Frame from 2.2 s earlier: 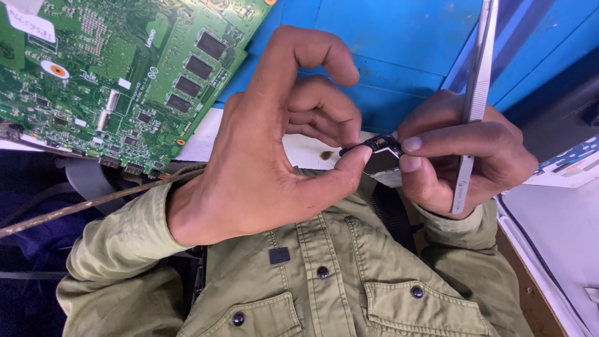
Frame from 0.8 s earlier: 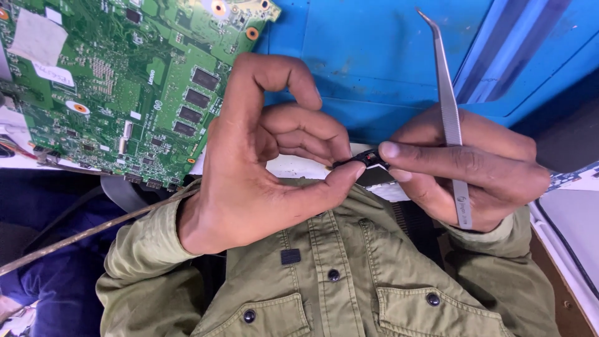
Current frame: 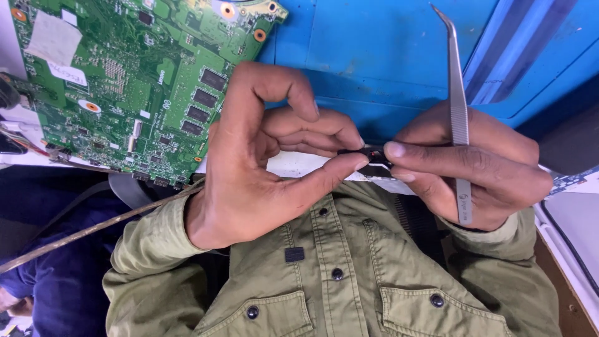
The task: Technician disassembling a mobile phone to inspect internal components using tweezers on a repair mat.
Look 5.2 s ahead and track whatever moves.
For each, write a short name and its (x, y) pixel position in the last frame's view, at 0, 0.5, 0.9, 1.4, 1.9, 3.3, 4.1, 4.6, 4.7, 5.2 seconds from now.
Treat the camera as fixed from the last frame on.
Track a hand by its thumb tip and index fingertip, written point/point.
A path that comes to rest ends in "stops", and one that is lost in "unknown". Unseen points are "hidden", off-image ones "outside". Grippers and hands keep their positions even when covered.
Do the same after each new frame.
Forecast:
curved metal tweezers: (459, 114) (489, 107) (497, 100) (494, 99) (494, 100) (489, 105) (490, 106) (491, 107) (491, 107) (482, 116)
black phone body with screen and white keypad: (374, 165) (384, 165) (385, 171) (381, 170) (382, 166) (380, 166) (383, 172) (385, 170) stops
left hand: (351, 168)/(310, 114) (346, 173)/(333, 128) (341, 176)/(343, 146) (341, 171)/(336, 151) (347, 173)/(359, 150) (355, 180)/(365, 148) (369, 189)/(361, 155) (364, 179)/(363, 154) (364, 177)/(363, 153) (372, 180)/(378, 151)
right hand: (393, 174)/(394, 151) (415, 166)/(417, 144) (423, 159)/(432, 137) (414, 178)/(427, 133) (401, 168)/(419, 136) (397, 171)/(413, 147) (397, 176)/(421, 160) (394, 175)/(421, 156) (392, 174)/(417, 157) (392, 182)/(406, 166)

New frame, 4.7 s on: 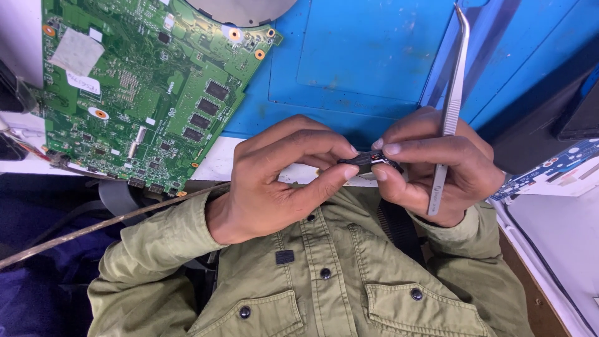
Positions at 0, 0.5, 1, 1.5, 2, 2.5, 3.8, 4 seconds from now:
curved metal tweezers: (451, 110) (445, 118) (449, 117) (449, 130) (510, 186) (466, 198) (462, 187) (461, 191)
black phone body with screen and white keypad: (371, 164) (371, 163) (374, 165) (380, 167) (378, 168) (363, 167) (355, 166) (355, 166)
left hand: (352, 171)/(351, 149) (359, 174)/(363, 148) (359, 170)/(359, 148) (360, 172)/(360, 151) (355, 169)/(350, 141) (346, 167)/(338, 138) stops
right hand: (376, 170)/(396, 152) (376, 176)/(387, 160) (396, 173)/(397, 156) (503, 202)/(461, 122) (495, 196)/(479, 169) (416, 197)/(423, 177) stops

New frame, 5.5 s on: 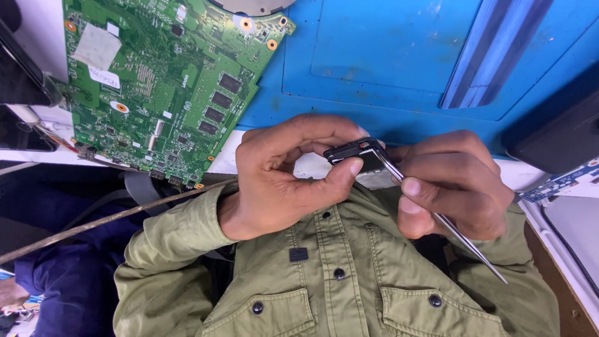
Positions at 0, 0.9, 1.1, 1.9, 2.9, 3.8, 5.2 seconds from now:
curved metal tweezers: (435, 212) (445, 208) (461, 205) (447, 226) (452, 225) (435, 238) (426, 228)
black phone body with screen and white keypad: (363, 163) (370, 164) (375, 168) (374, 181) (374, 185) (371, 192) (356, 211)
left hand: (359, 164)/(352, 132) (364, 177)/(358, 125) (359, 205)/(362, 127) (359, 216)/(367, 138) (359, 213)/(369, 149) (353, 223)/(372, 169) (359, 232)/(369, 202)
right hand: (406, 201)/(410, 185) (418, 196)/(421, 180) (434, 194)/(455, 182) (410, 221)/(411, 205) (403, 214)/(401, 208) (385, 243)/(380, 219) (370, 242)/(373, 229)

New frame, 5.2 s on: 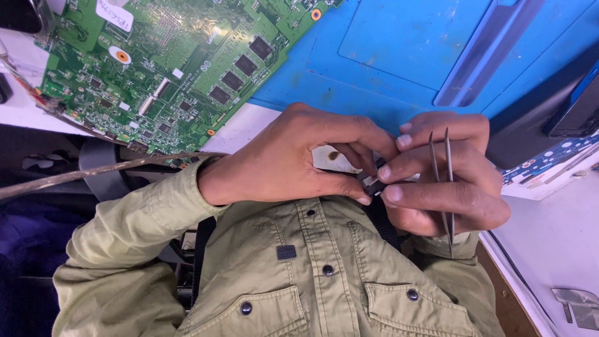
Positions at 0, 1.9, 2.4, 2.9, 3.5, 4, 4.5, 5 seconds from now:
curved metal tweezers: (445, 187) (540, 177) (551, 212) (502, 193) (523, 182) (517, 181) (514, 171) (533, 173)
black phone body with screen and white keypad: (376, 178) (333, 215) (333, 205) (335, 205) (332, 201) (332, 199) (335, 198) (363, 156)
blue phone front housing: hidden (537, 107) (542, 144) (474, 152) (477, 162) (483, 156) (481, 163) (502, 166)
left hand: (373, 201)/(393, 167) (309, 231)/(318, 185) (307, 230)/(317, 166) (311, 230)/(322, 161) (312, 225)/(319, 161) (312, 226)/(319, 159) (319, 222)/(325, 156) (344, 174)/(352, 122)
right hand: (392, 205)/(393, 194) (512, 114)/(571, 91) (494, 130)/(590, 122) (459, 192)/(471, 124) (453, 159)/(474, 145) (457, 156)/(474, 140) (439, 152)/(484, 151) (479, 173)/(498, 147)

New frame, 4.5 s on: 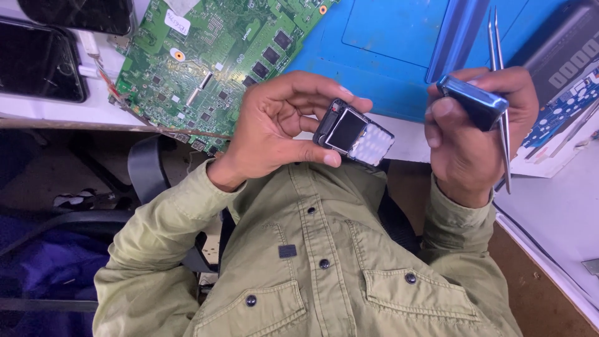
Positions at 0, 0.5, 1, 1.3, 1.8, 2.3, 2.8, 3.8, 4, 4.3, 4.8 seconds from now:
curved metal tweezers: (502, 103) (520, 105) (524, 120) (518, 122) (509, 135) (496, 138) (496, 150) (515, 145) (513, 145) (510, 138) (521, 145)
black phone body with screen and white keypad: (355, 135) (366, 107) (369, 99) (367, 88) stops
blue phone front housing: (474, 103) (493, 106) (489, 115) (478, 111) (471, 130) (459, 135) (457, 144) (468, 150) (468, 150) (469, 152) (471, 144)
left hand: (343, 160)/(344, 97) (360, 126)/(362, 73) (357, 96)/(376, 50) (347, 102)/(374, 34) (444, 129)/(450, 99) (438, 131)/(433, 89) (445, 130)/(431, 107) (439, 139)/(445, 120) (436, 142)/(443, 123) (434, 145)/(438, 128) (432, 140)/(430, 115)
right hand: (438, 100)/(474, 93) (474, 112)/(488, 94) (477, 114)/(481, 105) (466, 112)/(479, 111) (449, 137)/(465, 126) (428, 138)/(456, 128) (430, 133)/(454, 141) (457, 145)/(468, 138) (453, 147)/(476, 136) (447, 144)/(478, 135) (463, 152)/(479, 133)

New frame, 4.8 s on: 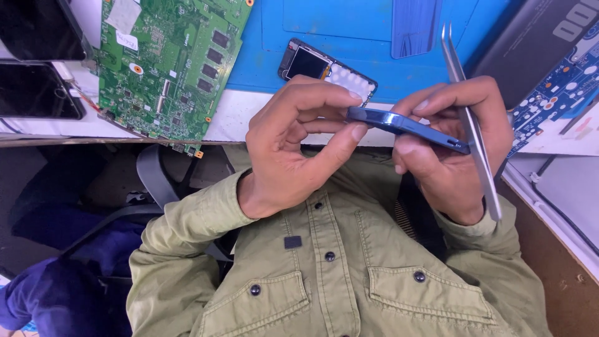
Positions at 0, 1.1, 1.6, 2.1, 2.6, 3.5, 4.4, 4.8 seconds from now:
curved metal tweezers: (471, 124) (414, 84) (376, 70) (368, 80) (376, 83) (406, 80) (412, 85) (410, 89)
black phone body with screen and white keypad: (328, 72) (328, 72) (328, 72) (326, 79) hidden hidden (314, 81) (315, 80)
blue phone front housing: (407, 128) (353, 72) (320, 67) (310, 69) (314, 61) (328, 54) (327, 76) (323, 59)
left hand: (358, 127)/(348, 100) (275, 104)/(252, 69) (281, 104)/(247, 57) (283, 92)/(268, 49) (285, 75)/(273, 38) (286, 62)/(286, 35) (277, 56)/(275, 22) (272, 45)/(280, 23)
right hand: (399, 137)/(427, 113) (361, 101)/(386, 62) (313, 94)/(343, 56) (304, 98)/(331, 69) (309, 96)/(335, 68) (338, 101)/(352, 55) (341, 115)/(355, 67) (341, 118)/(353, 73)

